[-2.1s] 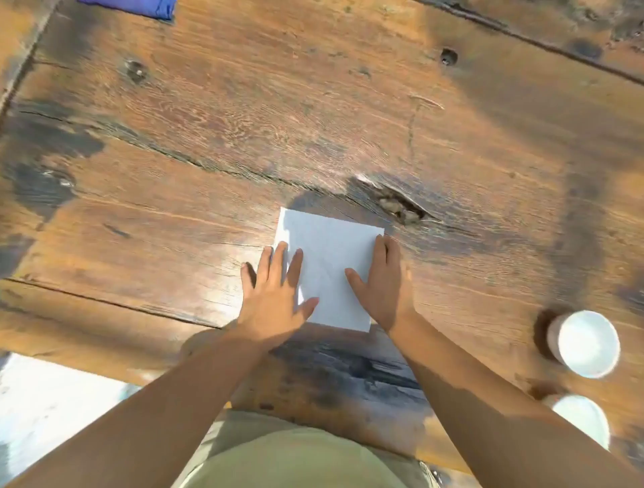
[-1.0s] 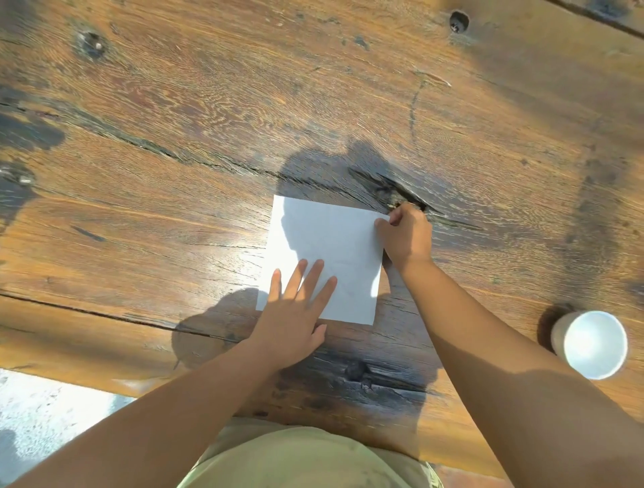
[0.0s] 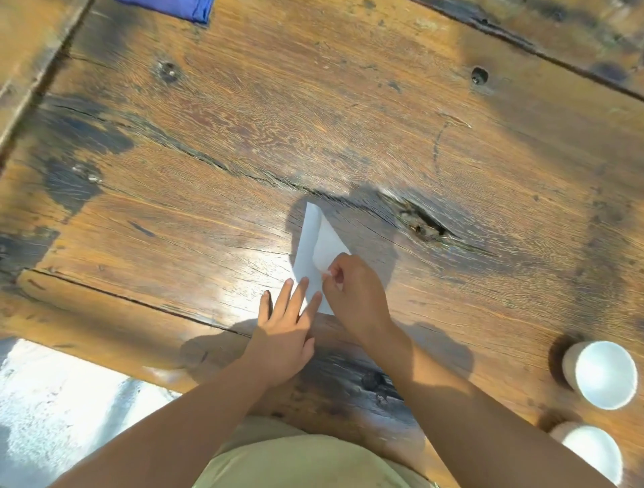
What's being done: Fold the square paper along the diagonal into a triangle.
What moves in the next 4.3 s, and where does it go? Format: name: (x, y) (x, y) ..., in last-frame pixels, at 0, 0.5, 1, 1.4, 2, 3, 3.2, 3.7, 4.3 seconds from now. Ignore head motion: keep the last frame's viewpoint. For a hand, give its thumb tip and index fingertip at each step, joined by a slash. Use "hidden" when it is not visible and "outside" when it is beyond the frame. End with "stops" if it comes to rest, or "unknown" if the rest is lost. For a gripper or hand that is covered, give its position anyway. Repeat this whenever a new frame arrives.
white sheet of paper: (324, 257) (325, 269) (324, 274) stops
left hand: (308, 337)/(314, 292) (286, 341)/(294, 300) (274, 348)/(288, 312) (269, 348)/(287, 312) (271, 347)/(289, 310) (269, 344)/(288, 311) stops
right hand: (329, 273)/(332, 278) (307, 289)/(308, 295) (310, 294)/(309, 297) (297, 303)/(301, 302) (299, 301)/(300, 295) (304, 307)/(307, 308) (305, 307)/(309, 308) (302, 301)/(307, 305) (325, 296)/(319, 287)

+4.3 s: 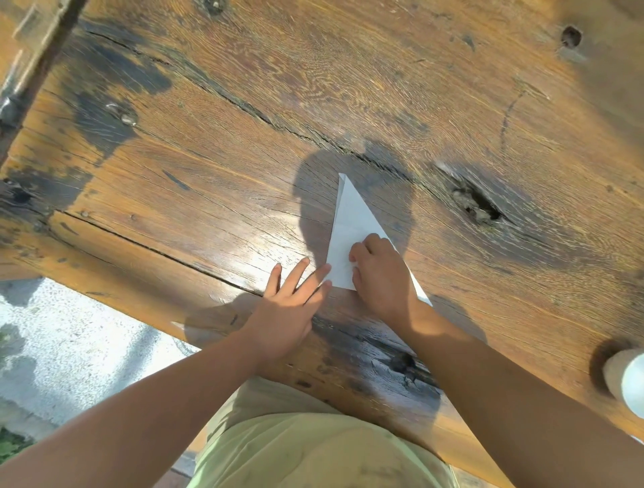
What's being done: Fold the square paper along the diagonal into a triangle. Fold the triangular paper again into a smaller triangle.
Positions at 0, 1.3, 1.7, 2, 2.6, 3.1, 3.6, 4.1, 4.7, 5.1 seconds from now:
white sheet of paper: (362, 252) (364, 253) (365, 252) (364, 252) (382, 240) (383, 239) (383, 240) (371, 240) (371, 241) (376, 240)
left hand: (300, 312)/(323, 284) (350, 268)/(367, 220) (353, 266)/(361, 201) (358, 264)/(357, 195) (366, 255)/(370, 214) (372, 267)/(381, 224) (365, 266)/(375, 222) (316, 259)/(326, 220) (306, 254)/(314, 218) (350, 257)/(362, 231)
right hand: (365, 271)/(359, 262) (387, 286)/(378, 261) (385, 279)/(378, 258) (389, 284)/(378, 260) (386, 278)/(383, 238) (380, 275)/(386, 226) (383, 269)/(404, 218) (401, 274)/(424, 222) (416, 264)/(439, 222) (423, 236)/(435, 215)

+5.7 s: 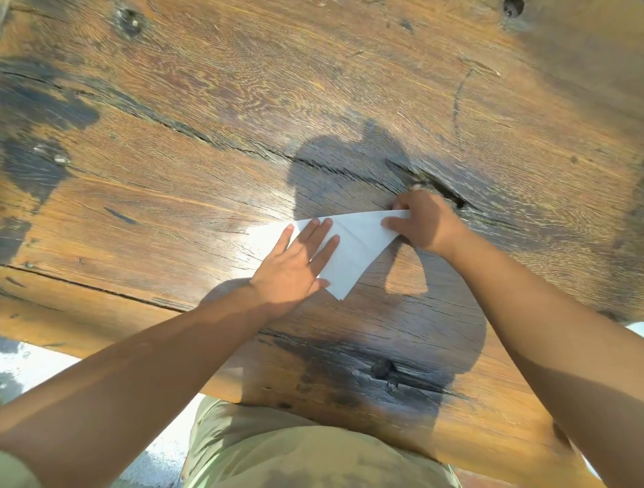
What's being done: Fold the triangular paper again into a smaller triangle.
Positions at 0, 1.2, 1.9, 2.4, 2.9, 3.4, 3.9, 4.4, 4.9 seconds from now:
white sheet of paper: (338, 247) (348, 233) (348, 248) (354, 241) (354, 232) (354, 224) stops
left hand: (329, 278)/(334, 231) (318, 273)/(327, 244) (315, 272)/(326, 240) (310, 270)/(320, 237) (308, 271)/(322, 241) (315, 274)/(323, 240) (320, 276)/(328, 239) stops
right hand: (387, 221)/(401, 225) (364, 218)/(361, 218) (371, 236)/(358, 230) (374, 257)/(355, 244) (354, 260)/(369, 256) (360, 264)/(348, 282) (379, 261)/(390, 259) (385, 252)/(383, 263) (367, 256)/(386, 267)

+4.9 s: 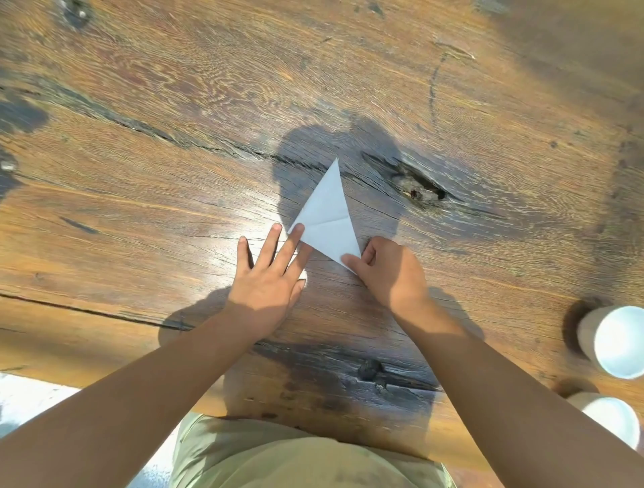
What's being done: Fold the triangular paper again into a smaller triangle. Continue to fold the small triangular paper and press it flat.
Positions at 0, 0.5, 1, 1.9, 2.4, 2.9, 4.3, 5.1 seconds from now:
white sheet of paper: (329, 222) (328, 221) (336, 236) (316, 225) (320, 227) (321, 225) (321, 230) (326, 226)
left hand: (302, 279)/(306, 237) (299, 280)/(307, 235) (299, 280)/(310, 246) (281, 249)/(306, 204) (302, 252)/(307, 206) (313, 261)/(306, 203) (319, 267)/(317, 208) (312, 265)/(317, 224)
right hand: (347, 254)/(367, 264) (355, 253)/(370, 263) (350, 248)/(365, 261) (335, 250)/(332, 225) (324, 244)/(316, 207) (325, 246)/(319, 206) (348, 218)/(363, 198) (361, 215)/(366, 214)

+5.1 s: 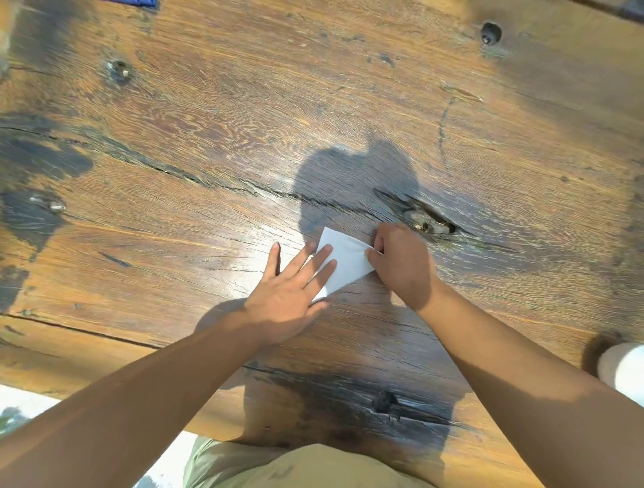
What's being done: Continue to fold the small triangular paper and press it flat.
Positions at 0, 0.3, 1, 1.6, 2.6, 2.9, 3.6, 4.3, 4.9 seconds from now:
white sheet of paper: (340, 261) (345, 258) (339, 270) (319, 277) (307, 283) (308, 283) (310, 280) (349, 260) (350, 259)
left hand: (327, 299)/(332, 258) (330, 298)/(338, 262) (320, 282)/(329, 259) (304, 291)/(309, 274) (276, 315)/(296, 287) (291, 298)/(294, 288) (300, 304)/(306, 250) (334, 290)/(331, 251) (336, 289)/(330, 250)
right hand: (374, 250)/(378, 249) (379, 249)/(378, 248) (361, 264)/(345, 263) (341, 288)/(327, 270) (332, 300)/(317, 277) (324, 280)/(309, 261) (331, 283)/(322, 240) (347, 288)/(338, 258) (347, 297)/(341, 253)

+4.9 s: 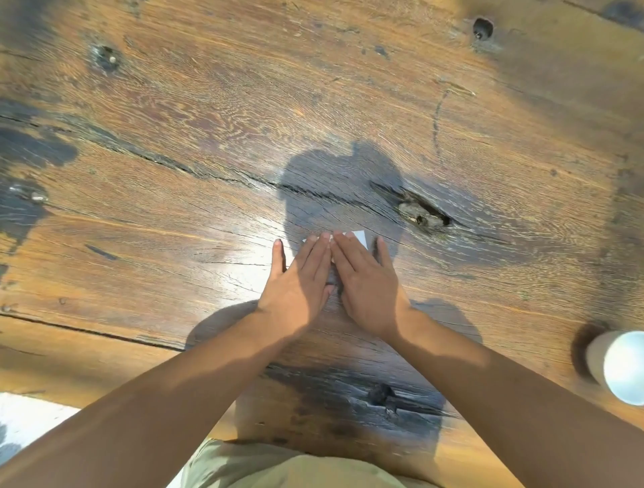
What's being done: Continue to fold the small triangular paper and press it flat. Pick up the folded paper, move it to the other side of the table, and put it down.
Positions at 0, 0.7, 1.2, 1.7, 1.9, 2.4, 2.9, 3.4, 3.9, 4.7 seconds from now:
white sheet of paper: (346, 251) (341, 252) (352, 256) (361, 258) (364, 255) (407, 262) outside hidden hidden hidden
left hand: (332, 281)/(326, 242) (304, 289)/(311, 247) (343, 246)/(332, 227) (335, 249)/(338, 246) (345, 251)/(343, 246) (385, 262)/(384, 250) (564, 339)/(572, 348) unknown
right hand: (343, 290)/(336, 245) (340, 291)/(354, 238) (356, 280)/(354, 240) (368, 267)/(371, 230) (368, 248)/(368, 230) (427, 256)/(428, 270) outside unknown

